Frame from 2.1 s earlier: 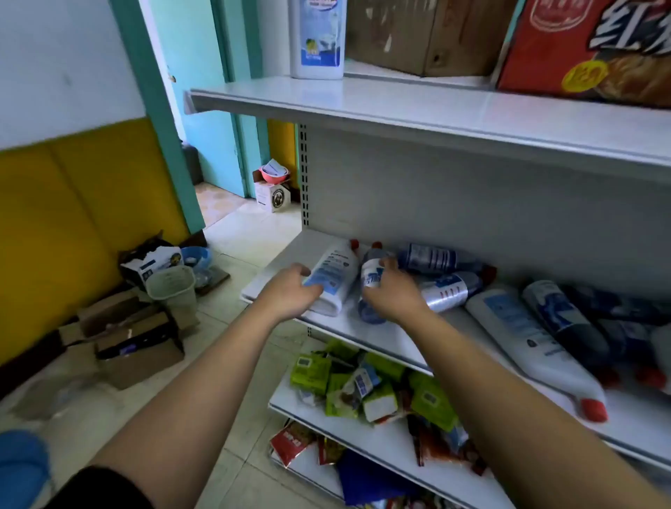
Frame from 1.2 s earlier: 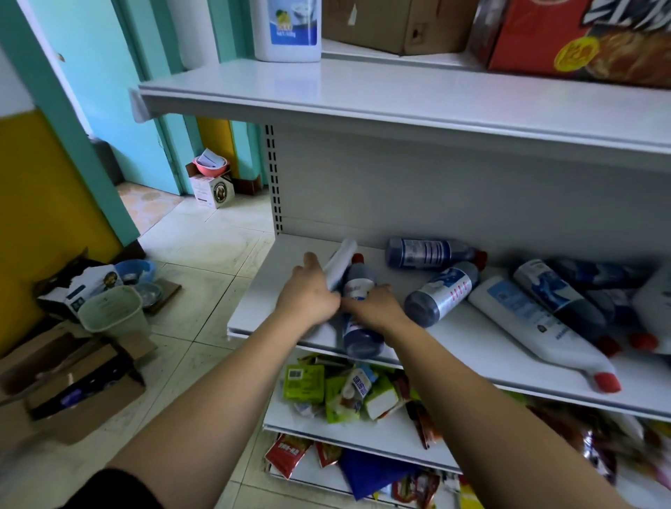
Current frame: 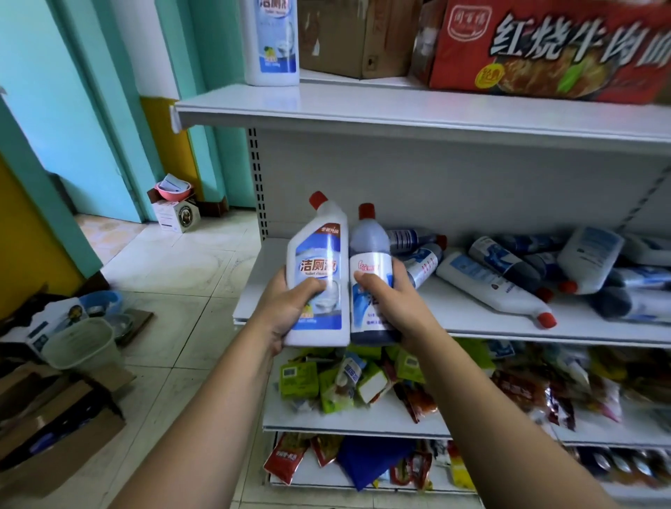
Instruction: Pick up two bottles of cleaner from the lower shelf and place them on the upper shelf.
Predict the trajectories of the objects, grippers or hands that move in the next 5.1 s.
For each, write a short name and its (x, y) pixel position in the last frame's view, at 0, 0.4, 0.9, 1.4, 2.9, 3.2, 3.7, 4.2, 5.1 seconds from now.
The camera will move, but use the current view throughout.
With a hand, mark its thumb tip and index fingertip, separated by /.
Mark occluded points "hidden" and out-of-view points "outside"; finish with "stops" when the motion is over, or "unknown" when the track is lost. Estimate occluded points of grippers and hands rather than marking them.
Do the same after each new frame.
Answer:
white angled-neck toilet cleaner bottle: (318, 275) (308, 268) (308, 114) outside outside outside stops
blue cleaner bottle with white label: (371, 278) (381, 283) (423, 121) outside outside outside outside outside outside
left hand: (327, 285)/(322, 275) (329, 291)/(309, 260) (337, 135)/(317, 107) outside (341, 19)/outside (353, 83)/(341, 97) (447, 114)/(442, 120) outside outside
right hand: (356, 273)/(373, 260) (378, 274)/(387, 245) (400, 135)/(422, 90) (418, 4)/outside (417, 25)/outside (419, 39)/(441, 6) (545, 22)/(597, 1) outside outside

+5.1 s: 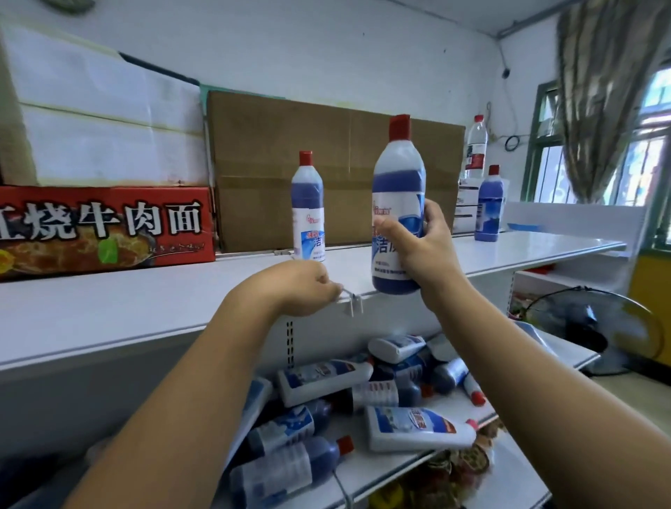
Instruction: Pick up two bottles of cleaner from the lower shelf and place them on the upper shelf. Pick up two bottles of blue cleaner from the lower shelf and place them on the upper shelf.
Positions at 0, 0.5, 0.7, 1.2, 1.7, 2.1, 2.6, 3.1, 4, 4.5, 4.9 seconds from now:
blue cleaner bottle with white label: (398, 209) (362, 210) (350, 208) (338, 207) (340, 199) stops
left hand: (343, 284)/(329, 295) (353, 278)/(334, 278) (351, 276)/(333, 276) (347, 274)/(333, 276) (343, 281)/(311, 284) (204, 399)/(173, 379) unknown
right hand: (378, 219)/(402, 201) (348, 221)/(360, 209) (337, 223)/(346, 211) (329, 234)/(335, 228) (356, 274)/(349, 281) (306, 363)/(281, 343) outside outside outside outside outside

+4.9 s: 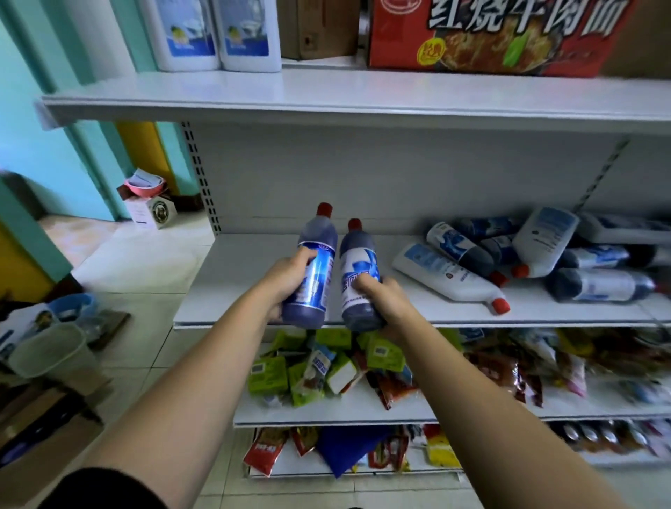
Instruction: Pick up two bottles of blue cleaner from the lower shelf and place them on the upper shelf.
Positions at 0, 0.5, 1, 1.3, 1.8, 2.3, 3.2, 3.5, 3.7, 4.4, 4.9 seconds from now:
blue cleaner bottle with cartoon label: (311, 270) (369, 277) (598, 237) outside outside outside outside outside outside outside outside
blue cleaner bottle with white label: (360, 278) (432, 296) outside outside outside outside outside outside outside stops
left hand: (318, 252)/(322, 271) (384, 260)/(373, 257) outside/(605, 218) outside outside outside outside outside outside outside outside
right hand: (347, 283)/(353, 287) (416, 309)/(410, 288) outside/(662, 261) outside outside outside outside outside outside outside outside

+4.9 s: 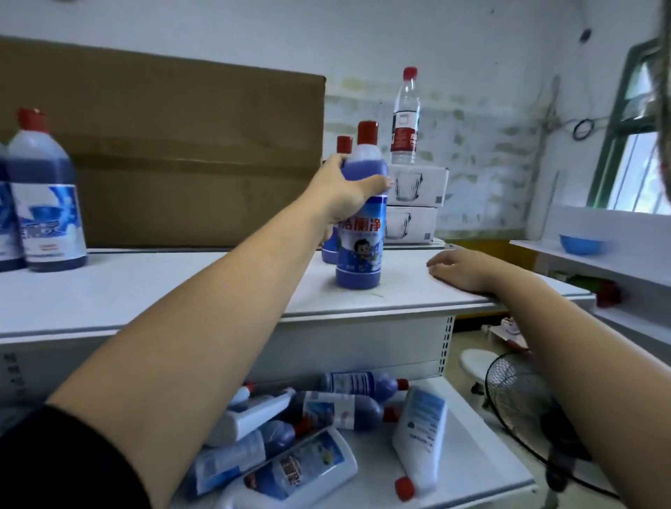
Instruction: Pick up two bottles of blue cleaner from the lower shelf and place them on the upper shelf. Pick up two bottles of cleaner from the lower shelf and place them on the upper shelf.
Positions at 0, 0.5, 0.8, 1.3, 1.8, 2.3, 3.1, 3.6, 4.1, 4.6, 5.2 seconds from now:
blue cleaner bottle with cartoon label: (362, 208) (390, 205) (385, 205) (379, 203) (378, 203) (378, 203) hidden hidden hidden hidden hidden
left hand: (392, 181)/(361, 168) (417, 183)/(398, 158) (408, 183)/(394, 162) (396, 187)/(381, 164) (337, 277)/(329, 278) (71, 311)/(84, 307) unknown
right hand: (432, 266)/(425, 269) (438, 266)/(430, 265) (435, 265)/(430, 265) (435, 266)/(430, 265) (422, 266)/(418, 274) (191, 298)/(196, 296) outside outside outside outside outside

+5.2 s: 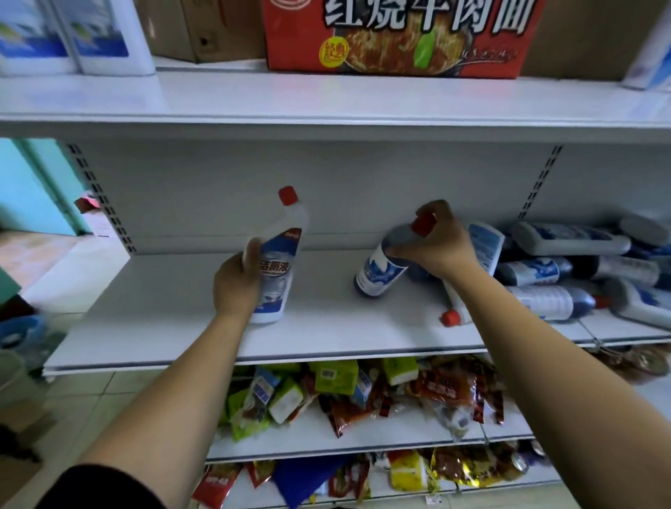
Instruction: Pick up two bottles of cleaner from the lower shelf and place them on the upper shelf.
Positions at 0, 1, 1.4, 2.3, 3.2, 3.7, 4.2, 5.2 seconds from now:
white angled-neck toilet cleaner bottle: (274, 260) (328, 290) (428, 301) outside outside outside outside outside
blue cleaner bottle with white label: (390, 258) (401, 283) (535, 296) outside outside outside outside outside
left hand: (250, 236)/(260, 278) (322, 265)/(333, 288) (416, 262)/(423, 289) unknown
right hand: (387, 248)/(417, 214) (394, 270)/(396, 270) (524, 265)/(496, 272) outside outside outside outside outside

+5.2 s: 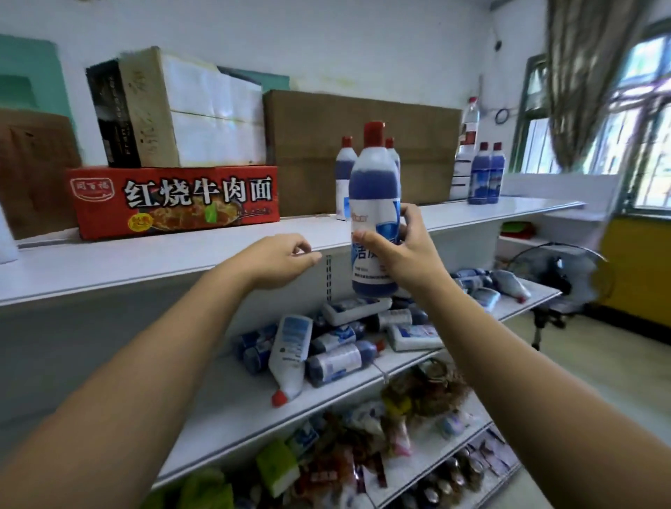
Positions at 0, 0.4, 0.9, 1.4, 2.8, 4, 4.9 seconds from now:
blue cleaner bottle with white label: (374, 213) (461, 195) (447, 176) (416, 178) (407, 187) stops
white angled-neck toilet cleaner bottle: (289, 356) (289, 356) (289, 356) (289, 356) (289, 356) (291, 352) (315, 305)
blue cleaner bottle with blue label: (260, 356) (260, 356) (260, 356) (260, 356) (260, 356) (260, 356) (283, 351)
left hand: (320, 253)/(313, 252) (403, 220)/(391, 224) (420, 218)/(407, 226) (414, 220)/(399, 222) (378, 260)/(359, 259) (253, 366)/(242, 363) (279, 351)/(264, 347)
right hand: (356, 233)/(378, 213) (446, 206)/(463, 193) (437, 186)/(447, 173) (413, 188)/(415, 179) (417, 272)/(397, 255) (302, 381)/(276, 369) (311, 299)/(313, 283)

